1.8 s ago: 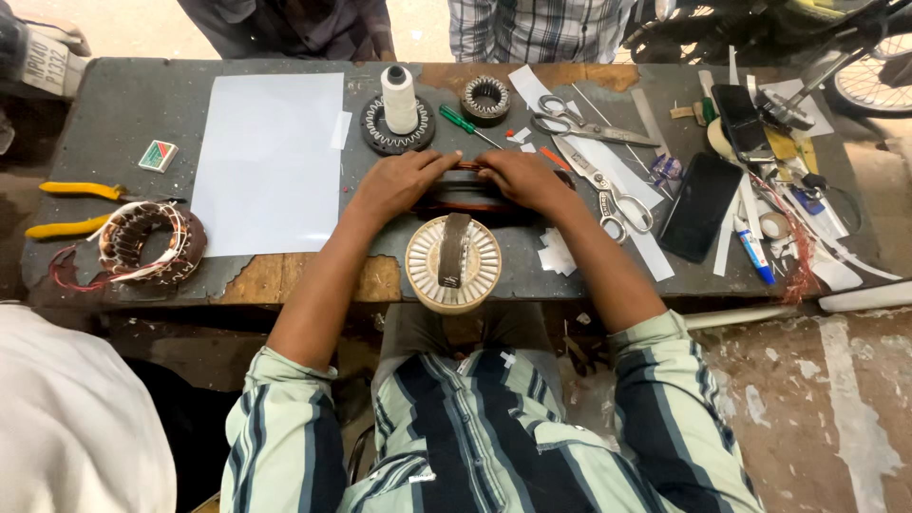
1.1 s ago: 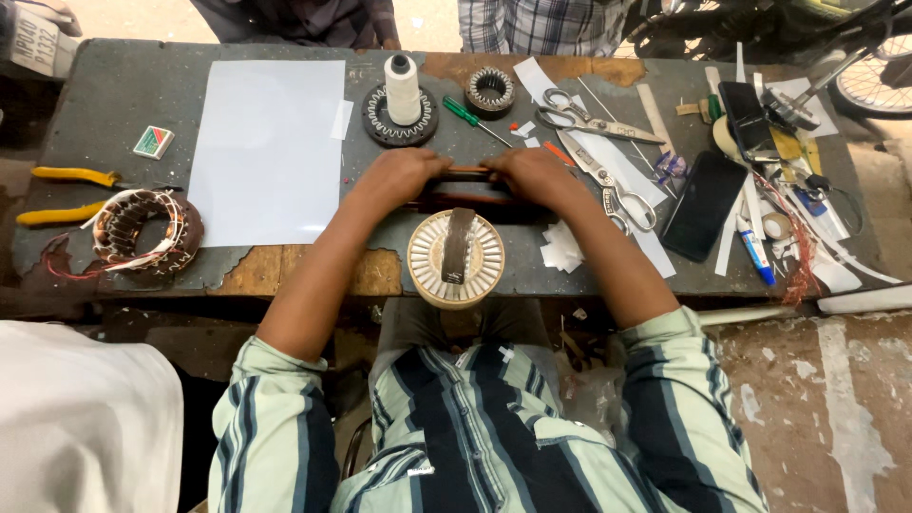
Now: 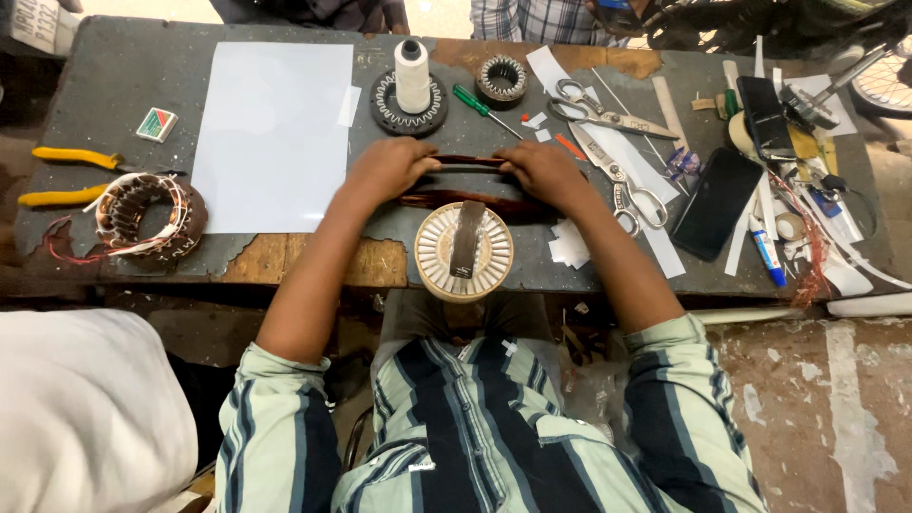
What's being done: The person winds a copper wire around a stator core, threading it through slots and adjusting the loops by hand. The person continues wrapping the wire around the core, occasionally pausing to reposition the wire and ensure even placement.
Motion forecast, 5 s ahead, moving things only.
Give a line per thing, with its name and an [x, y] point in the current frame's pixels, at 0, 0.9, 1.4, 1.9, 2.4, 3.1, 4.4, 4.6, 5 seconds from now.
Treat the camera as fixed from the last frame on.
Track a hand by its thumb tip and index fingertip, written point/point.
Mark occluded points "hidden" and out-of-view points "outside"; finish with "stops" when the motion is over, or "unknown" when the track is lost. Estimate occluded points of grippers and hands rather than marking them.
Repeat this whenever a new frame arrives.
long copper wire coil: [467, 168] [459, 180] [479, 184] stops
left hand: [440, 163]/[433, 149] [365, 176]/[367, 164] [382, 130]/[384, 117] [388, 144]/[394, 138] [358, 162]/[363, 158] [164, 364]/[180, 295] [214, 464]/[218, 448] outside [178, 245]/[113, 218]
right hand: [503, 167]/[497, 154] [477, 160]/[466, 128] [425, 146]/[402, 106] [448, 136]/[441, 131] [457, 139]/[453, 134] [467, 132]/[466, 127] [543, 140]/[544, 142] [538, 155]/[539, 157] [512, 135]/[511, 135]

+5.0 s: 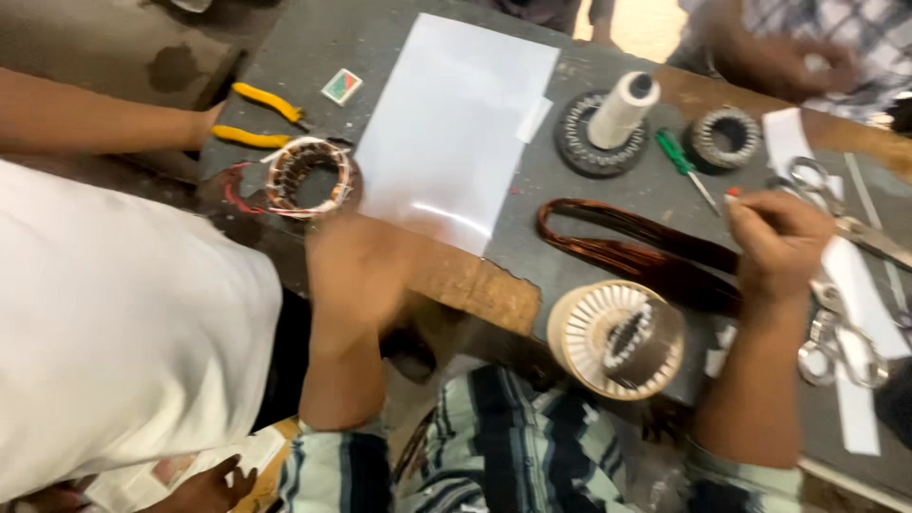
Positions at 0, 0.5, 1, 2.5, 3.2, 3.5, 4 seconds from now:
long copper wire coil: [656, 254] [656, 254] [656, 254] [663, 230] [725, 218] [724, 182] [809, 193]
left hand: [371, 221]/[334, 185] [669, 251]/[699, 213] [480, 266]/[484, 258] [574, 196]/[581, 183] [563, 154]/[576, 130] [524, 141]/[534, 108] [398, 97]/[379, 63]
right hand: [740, 215]/[738, 214] [695, 214]/[696, 207] [747, 193]/[745, 186] [758, 261]/[761, 245] outside outside outside

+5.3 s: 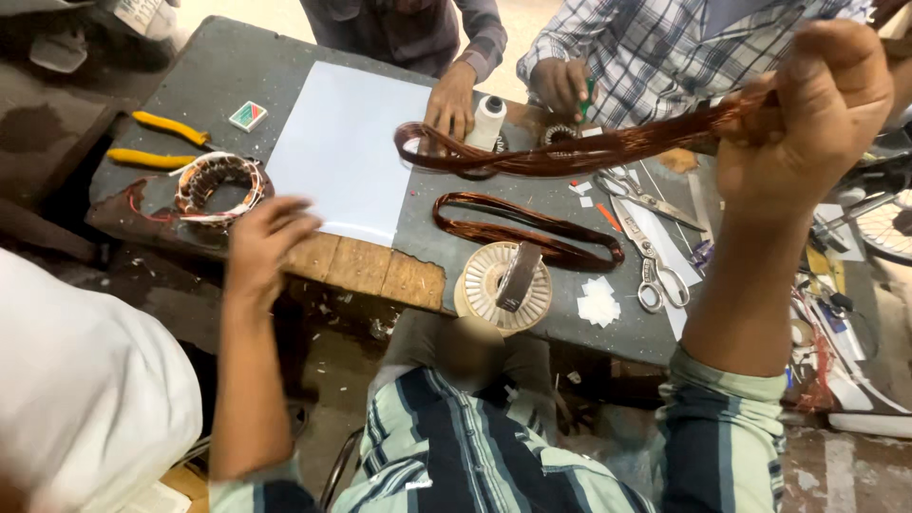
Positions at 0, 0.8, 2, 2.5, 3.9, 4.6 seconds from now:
long copper wire coil: [591, 145] [414, 201] [406, 217] [486, 224] [370, 214] [380, 222]
left hand: [311, 222]/[307, 201] [488, 335]/[563, 220] [502, 250]/[503, 198] [491, 271]/[525, 219] [446, 240]/[448, 198] [492, 265]/[514, 194]
right hand: [805, 58]/[801, 54] [486, 351]/[468, 349] [552, 282]/[523, 241] [512, 258]/[472, 258] [544, 291]/[541, 231] [531, 251]/[527, 239]

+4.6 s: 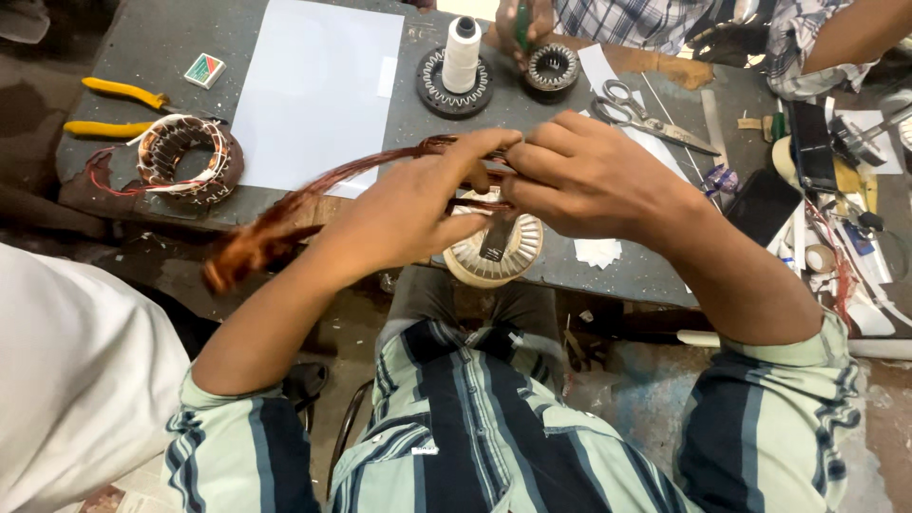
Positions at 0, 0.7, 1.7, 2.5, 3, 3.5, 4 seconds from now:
long copper wire coil: [349, 182] [348, 203] [390, 217] [394, 199] [395, 201] [429, 209] [382, 202]
left hand: [482, 221]/[501, 135] [434, 215]/[440, 167] [466, 245]/[478, 201] [453, 230]/[458, 177] [459, 234]/[460, 176] [465, 238]/[453, 187] [445, 234]/[429, 195]
right hand: [526, 202]/[520, 189] [541, 224]/[539, 215] [511, 242]/[506, 225] [525, 227]/[542, 154] [478, 206]/[479, 141] [481, 207]/[470, 159] [553, 215]/[560, 190]

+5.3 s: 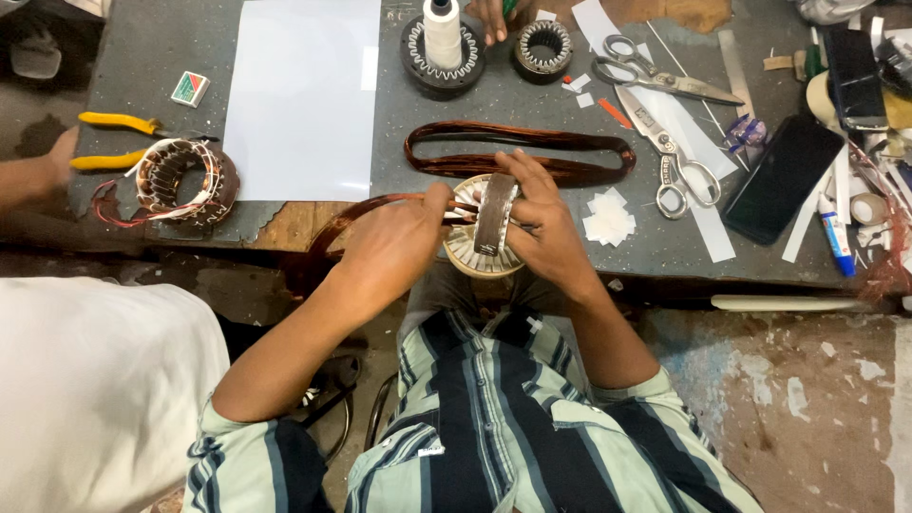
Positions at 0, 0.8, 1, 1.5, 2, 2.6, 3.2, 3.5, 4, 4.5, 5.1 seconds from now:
long copper wire coil: [349, 221] [425, 221] [446, 218] [501, 206] [539, 219] [546, 246] [546, 233] [548, 230] [542, 243] [544, 236] [539, 235]
stator core with white slot liners: [493, 215] [492, 220] [492, 220] [492, 220] [476, 222] [483, 217] stops
left hand: [440, 226]/[428, 207] [438, 243]/[439, 189] [435, 238]/[438, 185] [409, 234]/[413, 217] [423, 251]/[440, 239] [416, 255]/[437, 248] [419, 249]/[438, 244] [421, 250]/[440, 239] [409, 250]/[435, 243] [414, 248]/[429, 241] [409, 243]/[423, 229]
right hand: [496, 226]/[486, 206] [557, 232]/[551, 225] [593, 221]/[582, 215] [665, 198]/[646, 207] [693, 212]/[677, 226] [751, 318]/[744, 292] [484, 257]/[488, 230] [494, 250]/[487, 233] [465, 276]/[472, 248] [489, 253]/[489, 237] [482, 252]/[487, 238]

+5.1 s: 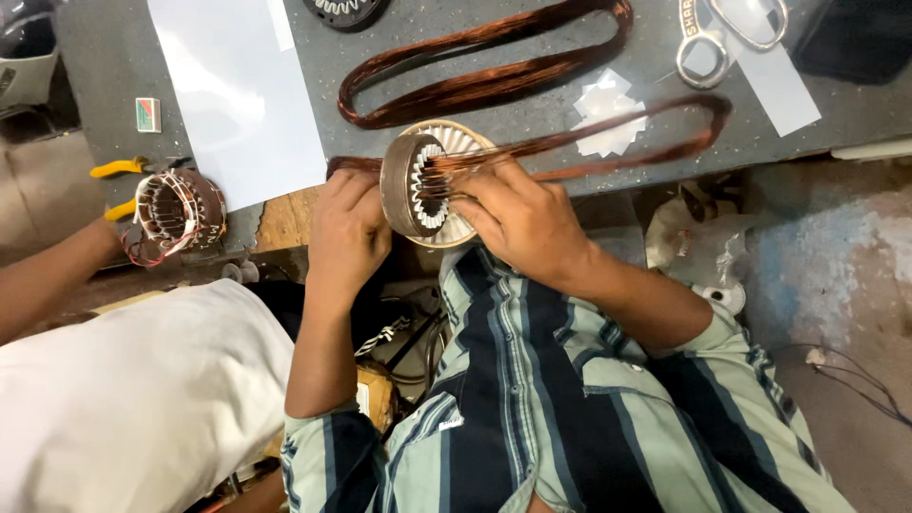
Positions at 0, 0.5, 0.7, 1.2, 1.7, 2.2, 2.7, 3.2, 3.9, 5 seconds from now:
long copper wire coil: [534, 154] [531, 148] [524, 145] [524, 160] [517, 161] [511, 162] [509, 175] [500, 183] [504, 178] [507, 181]
stator core with white slot liners: [413, 185] [412, 183] [409, 181] [417, 186] [428, 184] [431, 182] [440, 184] [439, 186] [440, 187] [423, 193]
small white insulation paper piece: hidden hidden hidden hidden hidden hidden hidden [587, 233] [451, 209] [448, 204]
left hand: [385, 210]/[392, 191] [386, 205]/[388, 188] [383, 206]/[383, 188] [398, 217]/[394, 198] [401, 212]/[400, 194] [403, 211]/[400, 193] [404, 215]/[398, 200] [402, 220]/[398, 205] [404, 218]/[401, 204] [395, 230]/[398, 209]
right hand: [457, 206]/[459, 185] [459, 196]/[458, 182] [455, 196]/[453, 182] [523, 235]/[519, 222] [548, 206]/[556, 155] [598, 158]/[594, 156] [665, 168]/[659, 151] [585, 234]/[584, 222] [464, 213]/[461, 198] [458, 240]/[451, 213]

